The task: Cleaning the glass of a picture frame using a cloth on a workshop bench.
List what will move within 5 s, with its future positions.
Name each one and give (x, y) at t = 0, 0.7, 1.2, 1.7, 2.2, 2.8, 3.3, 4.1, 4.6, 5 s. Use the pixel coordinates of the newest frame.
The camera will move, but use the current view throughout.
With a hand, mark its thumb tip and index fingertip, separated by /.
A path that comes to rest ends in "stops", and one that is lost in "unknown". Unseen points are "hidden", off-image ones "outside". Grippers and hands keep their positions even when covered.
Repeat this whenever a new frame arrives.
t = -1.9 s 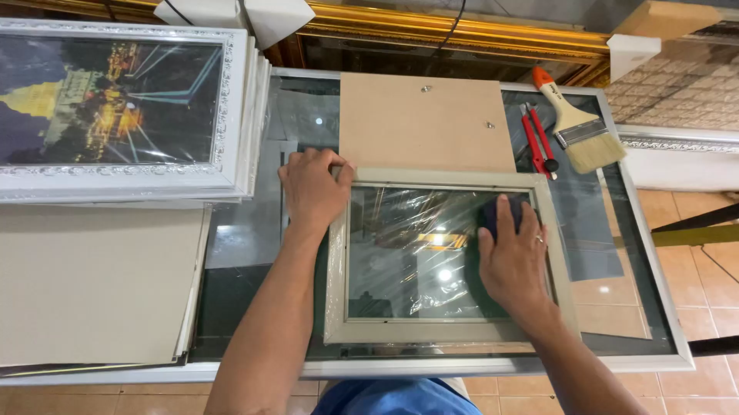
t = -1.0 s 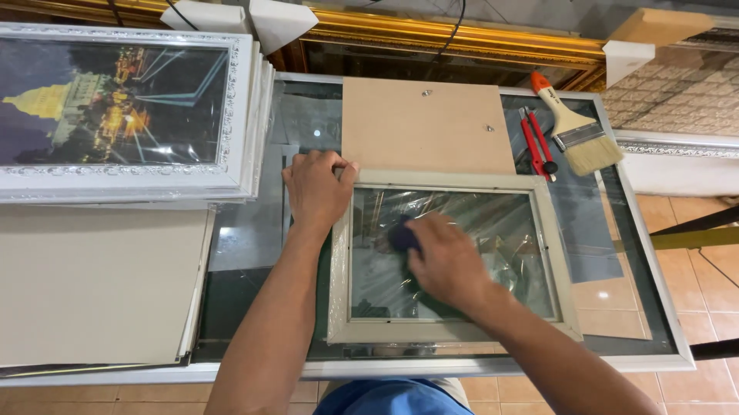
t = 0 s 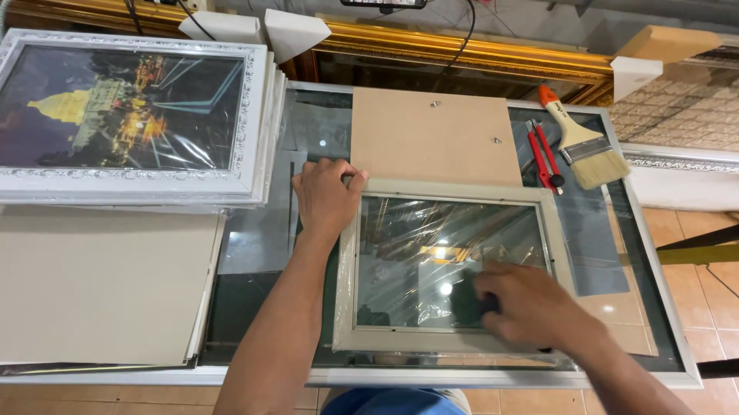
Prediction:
dark navy cloth: (492, 305) (490, 255) (493, 244) (368, 232) (456, 220) (384, 316) (468, 221) (449, 288) (472, 250) (451, 259)
right hand: (493, 318)/(495, 308) (483, 265)/(486, 257) (483, 248)/(488, 239) (372, 239)/(374, 222) (457, 228)/(461, 214) (389, 323)/(386, 309) (465, 218)/(465, 209) (453, 297)/(445, 284) (480, 249)/(479, 223) (452, 283)/(461, 229)

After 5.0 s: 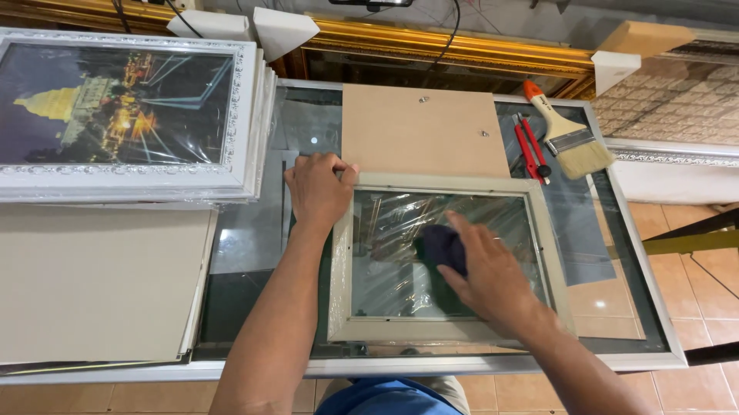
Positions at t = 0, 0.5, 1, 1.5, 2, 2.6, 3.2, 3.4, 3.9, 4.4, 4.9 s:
dark navy cloth: (443, 248) (463, 257) (443, 240) (348, 236) (478, 212) (491, 196) (358, 205) (358, 265) (471, 248) (409, 222) (451, 229)
left hand: (353, 169)/(345, 173) (354, 169)/(347, 173) (353, 168)/(346, 172) (354, 171)/(345, 176) (354, 168)/(345, 174) (351, 170)/(344, 174) (349, 169)/(342, 174) (352, 168)/(342, 175) (351, 172)/(342, 180) (351, 172)/(342, 172) (452, 241)/(442, 201)
right hand: (445, 272)/(452, 218) (463, 273)/(465, 248) (447, 258)/(453, 237) (357, 257)/(365, 237) (474, 225)/(493, 211) (482, 207)/(497, 194) (366, 218)/(360, 195) (372, 286)/(362, 259) (482, 265)/(471, 239) (413, 238)/(422, 218) (451, 225)/(449, 207)

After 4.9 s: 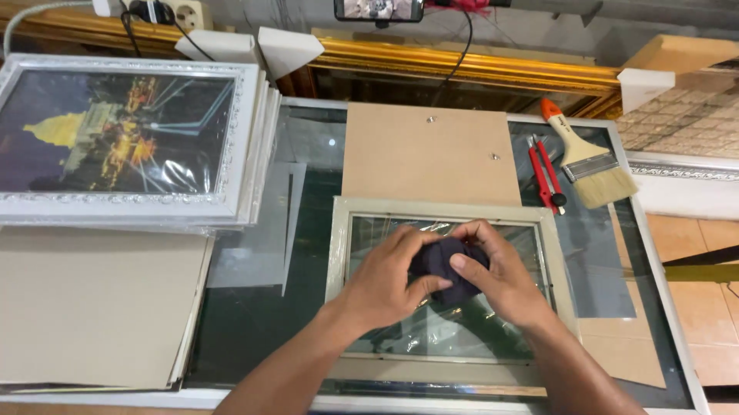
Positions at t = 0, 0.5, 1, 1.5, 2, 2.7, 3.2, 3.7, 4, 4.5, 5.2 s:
dark navy cloth: (448, 267) (458, 215) (443, 249) (354, 225) (452, 232) (376, 237) (518, 238) (384, 255) (449, 245) (453, 254) (539, 277)
left hand: (448, 284)/(440, 238) (434, 260)/(428, 222) (426, 268)/(431, 215) (342, 231)/(329, 198) (455, 261)/(441, 232) (375, 260)/(368, 246) (531, 279)/(519, 243) (382, 271)/(369, 249) (446, 267)/(439, 230) (451, 272)/(445, 250) (542, 270)/(536, 250)
right hand: (449, 263)/(449, 241) (464, 260)/(482, 237) (447, 301)/(447, 262) (523, 236)/(521, 216) (538, 222)/(521, 207) (537, 225)/(526, 209) (543, 223)/(527, 208) (538, 226)/(527, 210) (545, 220)/(527, 208) (554, 218)/(527, 211) (562, 215)/(528, 208)

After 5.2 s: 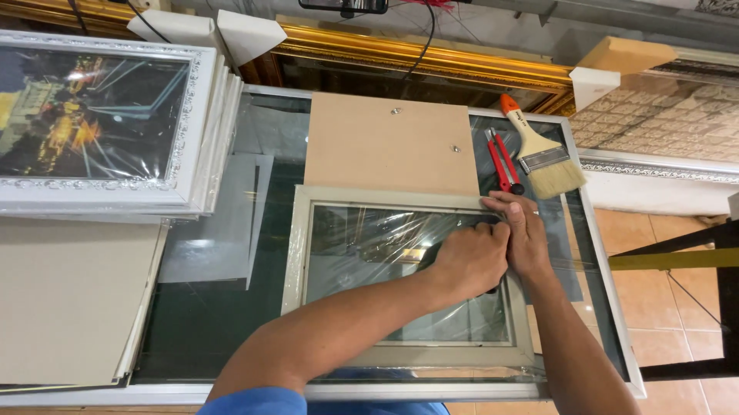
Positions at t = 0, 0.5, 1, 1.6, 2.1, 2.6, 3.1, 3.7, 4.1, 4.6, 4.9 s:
dark navy cloth: (494, 263) (355, 246) (491, 259) (415, 323) (422, 290) (471, 251) (339, 235) (506, 236) (485, 356) (463, 291) (495, 237)
left hand: (497, 256)/(492, 237) (354, 256)/(343, 240) (477, 266)/(481, 251) (391, 315)/(418, 320) (407, 307)/(412, 288) (472, 274)/(466, 259) (342, 239)/(321, 225) (494, 228)/(485, 226) (493, 355)/(487, 343) (482, 283)/(462, 228) (310, 182)/(309, 177)
right hand: (515, 203)/(485, 197) (512, 203)/(487, 197) (494, 209)/(484, 198) (491, 210)/(484, 200) (495, 217)/(488, 205) (497, 214)/(485, 200) (497, 215)/(486, 202) (530, 202)/(490, 197) (514, 204)/(493, 203) (450, 313)/(452, 238) (488, 244)/(504, 218)

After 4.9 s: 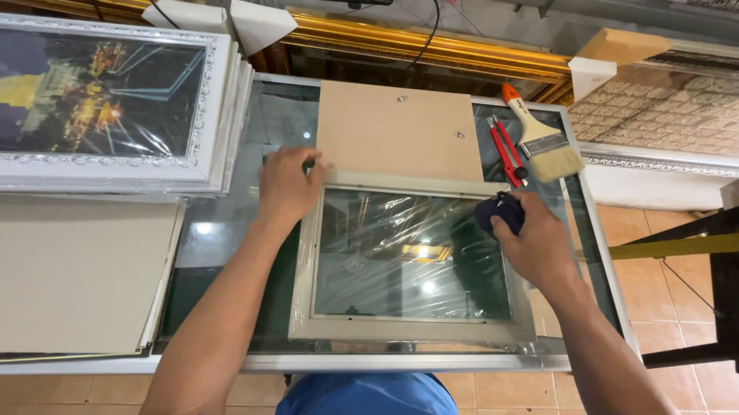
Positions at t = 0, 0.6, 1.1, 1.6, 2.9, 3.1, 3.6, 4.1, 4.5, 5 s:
dark navy cloth: (499, 214) (334, 198) (468, 216) (334, 231) (483, 261) (365, 245) (499, 238) (333, 197) (408, 286) (404, 267)
left hand: (321, 163)/(320, 158) (320, 172)/(313, 174) (319, 172)/(316, 175) (321, 172)/(315, 176) (317, 170)/(313, 172) (319, 169)/(314, 174) (320, 169)/(316, 174) (319, 170)/(313, 174) stops
right hand: (492, 221)/(508, 197) (342, 214)/(345, 193) (465, 226)/(475, 208) (344, 247)/(335, 223) (503, 272)/(487, 249) (384, 257)/(371, 230) (495, 250)/(503, 234) (339, 208)/(338, 189) (433, 309)/(404, 277) (425, 287)/(406, 261)

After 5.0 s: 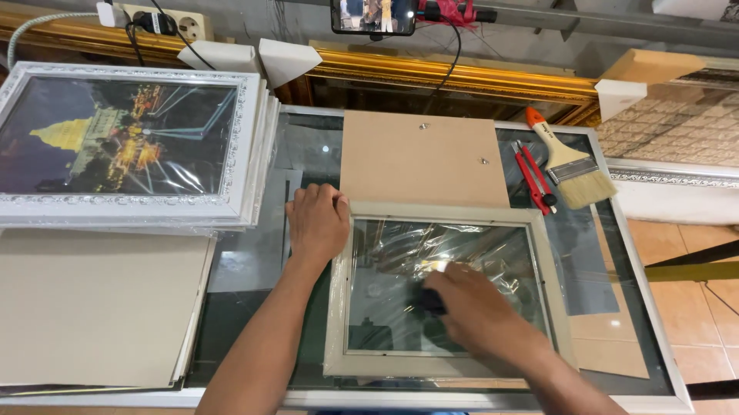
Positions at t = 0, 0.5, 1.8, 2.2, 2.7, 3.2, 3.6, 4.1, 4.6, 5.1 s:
dark navy cloth: (432, 300) (501, 280) (356, 245) (521, 252) (359, 232) (496, 249) (354, 229) (537, 308) (357, 257) (502, 249)
right hand: (454, 321)/(434, 294) (507, 295)/(499, 274) (373, 256)/(365, 234) (520, 268)/(520, 248) (376, 241)/(369, 222) (493, 261)/(498, 238) (366, 243)/(360, 219) (536, 324)/(536, 301) (360, 268)/(368, 251) (499, 257)/(520, 255)

